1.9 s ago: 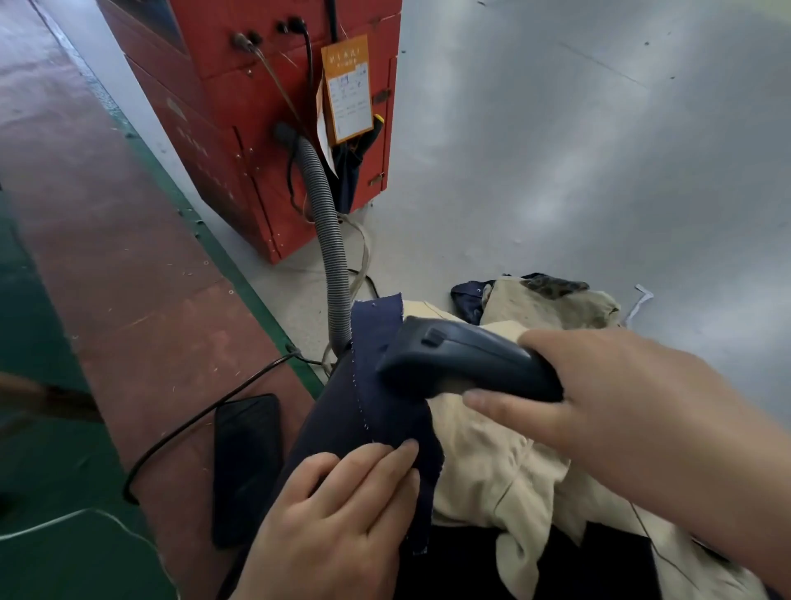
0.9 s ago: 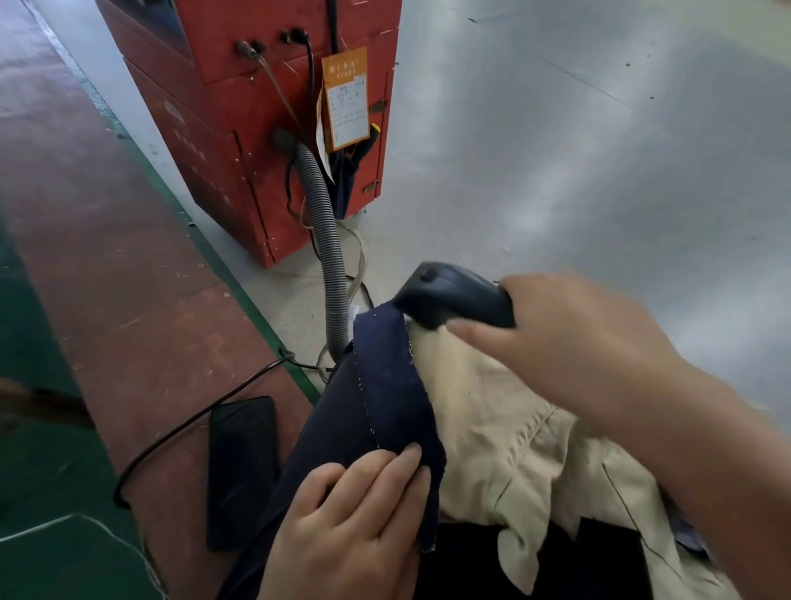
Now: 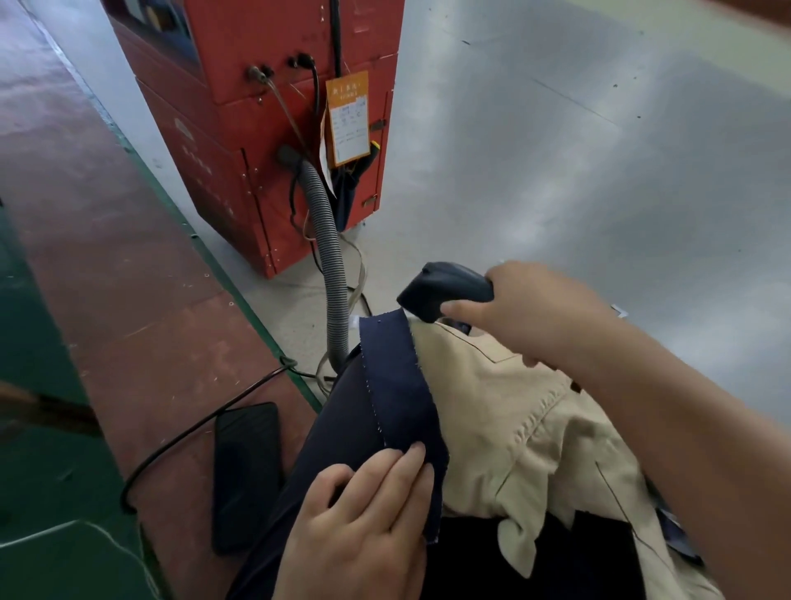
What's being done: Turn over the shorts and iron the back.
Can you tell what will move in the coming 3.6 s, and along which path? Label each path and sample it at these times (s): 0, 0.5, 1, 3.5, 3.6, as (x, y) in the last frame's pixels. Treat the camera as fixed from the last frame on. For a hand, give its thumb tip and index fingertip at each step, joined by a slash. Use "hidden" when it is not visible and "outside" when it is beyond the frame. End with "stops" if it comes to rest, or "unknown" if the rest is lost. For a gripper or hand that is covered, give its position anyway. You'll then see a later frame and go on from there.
black handheld garment tool with hose: (460, 292) (487, 371) (498, 286) hidden hidden
khaki shorts with dark trim: (488, 427) (481, 443) (488, 417) hidden (471, 456)
left hand: (412, 499)/(432, 472) (422, 480)/(436, 471) (408, 481)/(425, 479) unknown
right hand: (444, 302)/(486, 315) (471, 397)/(538, 408) (485, 292)/(528, 312) unknown

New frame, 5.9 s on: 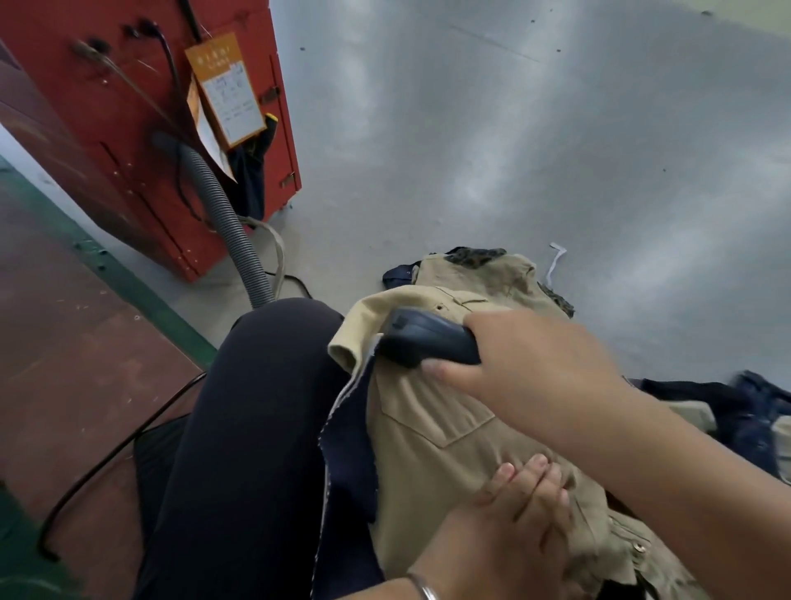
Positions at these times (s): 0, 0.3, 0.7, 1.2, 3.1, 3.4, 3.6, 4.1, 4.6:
black handheld garment tool with hose: (442, 339) (433, 242) (551, 401) (461, 254) (611, 331) (625, 394) (596, 434) (496, 271) (476, 375)
khaki shorts with dark trim: (451, 439) (459, 431) (459, 430) (454, 433) hidden (347, 427) (353, 423) (367, 420) (378, 418)
left hand: (548, 524)/(550, 536) (567, 577)/(556, 519) (550, 508)/(560, 516) (564, 538)/(555, 548) unknown
right hand: (416, 354)/(478, 353) (411, 258)/(458, 272) (551, 462)/(568, 415) (442, 269)/(480, 281) (625, 351)/(587, 334) (664, 432)/(622, 408) (642, 476)/(619, 470) (478, 281)/(511, 301) (458, 403)/(519, 397)

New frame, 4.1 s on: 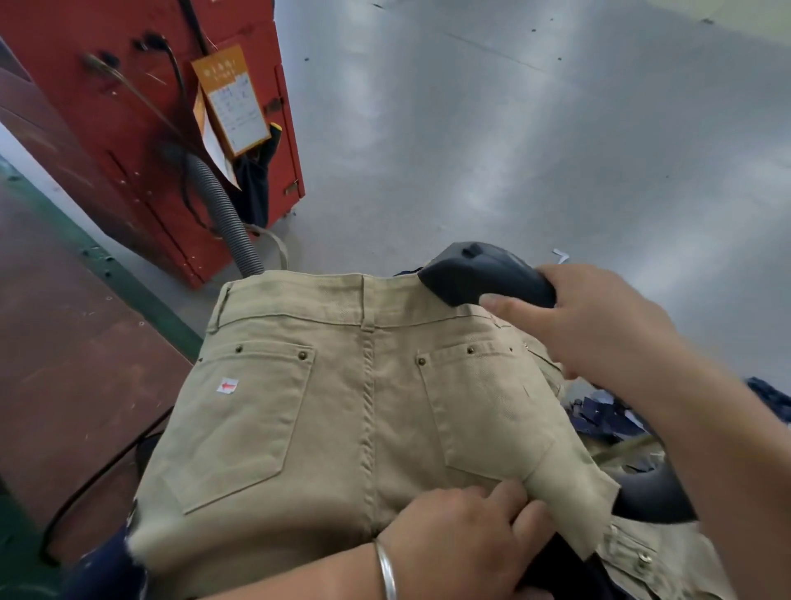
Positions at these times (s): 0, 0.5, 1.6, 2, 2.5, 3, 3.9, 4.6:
black handheld garment tool with hose: (497, 278) (477, 382) (460, 351) (478, 249) (441, 341) (496, 307) (669, 304) (546, 312)
khaki shorts with dark trim: (368, 427) (363, 418) (367, 425) (368, 427) (369, 427) (372, 425) (372, 417) (385, 394)
left hand: (556, 595)/(518, 524) (517, 534)/(520, 505) outside/(526, 524) outside/(532, 535) outside/(535, 522) outside/(531, 533) (559, 549)/(531, 518) (533, 468)/(546, 504)
right hand: (479, 288)/(511, 308) (459, 411)/(520, 405) (436, 369)/(499, 371) (458, 266)/(507, 283) (424, 357)/(485, 349) (475, 341)/(527, 333) (680, 325)/(675, 361) (534, 311)/(560, 338)

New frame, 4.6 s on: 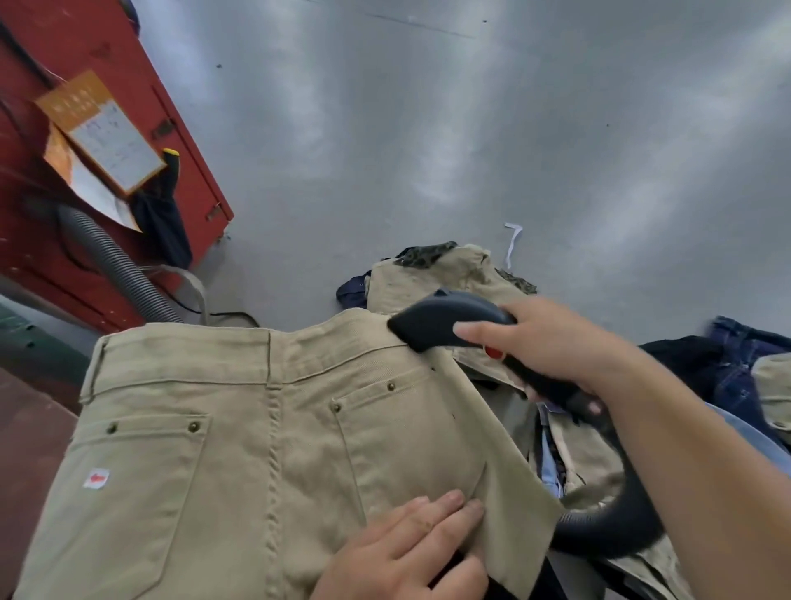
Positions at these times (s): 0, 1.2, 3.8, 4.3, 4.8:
black handheld garment tool with hose: (467, 322) (461, 309) (512, 332) (500, 337) (457, 331)
khaki shorts with dark trim: (278, 470) (273, 480) (299, 502) (241, 505) (189, 508)
left hand: (457, 525)/(482, 557) (455, 533)/(466, 590) (375, 517)/(383, 461) unknown
right hand: (453, 324)/(488, 346) (446, 304)/(480, 330) (500, 349)/(526, 374) (492, 368)/(512, 375) (443, 360)/(472, 364)

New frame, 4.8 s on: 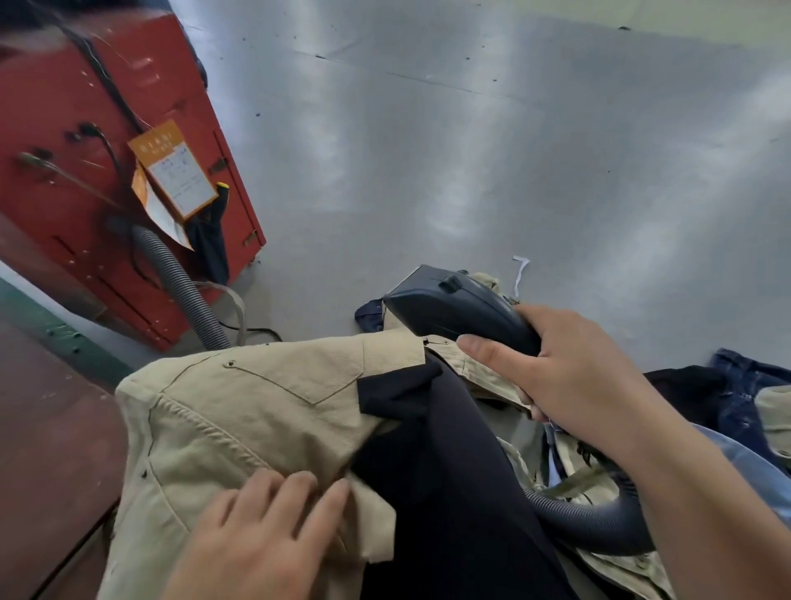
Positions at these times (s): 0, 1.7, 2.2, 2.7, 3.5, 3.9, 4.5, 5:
black handheld garment tool with hose: (470, 314) (479, 361) (484, 340) (367, 320) (564, 275) (571, 296) (566, 304) (543, 331)
khaki shorts with dark trim: (253, 452) hidden (330, 484) (350, 482) (384, 478) (391, 474) (384, 476) (370, 472)
right hand: (460, 331)/(481, 344) (475, 380)/(496, 390) (505, 394)/(509, 371) (356, 329)/(397, 327) (562, 279)/(565, 318) (567, 310)/(572, 337) (578, 312)/(568, 346) (544, 346)/(545, 363)

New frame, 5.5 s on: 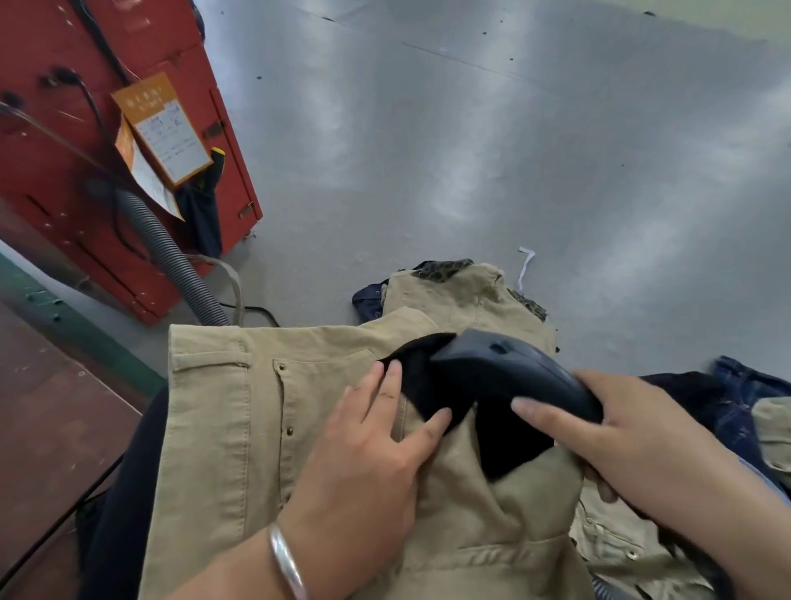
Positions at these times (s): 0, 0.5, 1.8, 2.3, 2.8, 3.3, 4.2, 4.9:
black handheld garment tool with hose: (522, 374) (560, 329) (466, 327) (508, 275) (400, 299) (573, 294) (550, 321) (468, 356)
khaki shorts with dark trim: (365, 482) (361, 481) (356, 472) (354, 468) (353, 469) (348, 474) (365, 482) (351, 474)
left hand: (403, 454)/(439, 412) (399, 479)/(455, 434) (401, 477)/(444, 432) (422, 474)/(445, 442) (429, 465)/(442, 441) (411, 485)/(434, 440) (428, 376)/(406, 318) (405, 439)/(412, 430)
right hand: (510, 398)/(522, 401) (568, 369)/(570, 376) (460, 345)/(498, 359) (498, 302)/(528, 309) (385, 316)/(429, 317) (591, 317)/(596, 307) (567, 341)/(565, 354) (464, 383)/(504, 392)

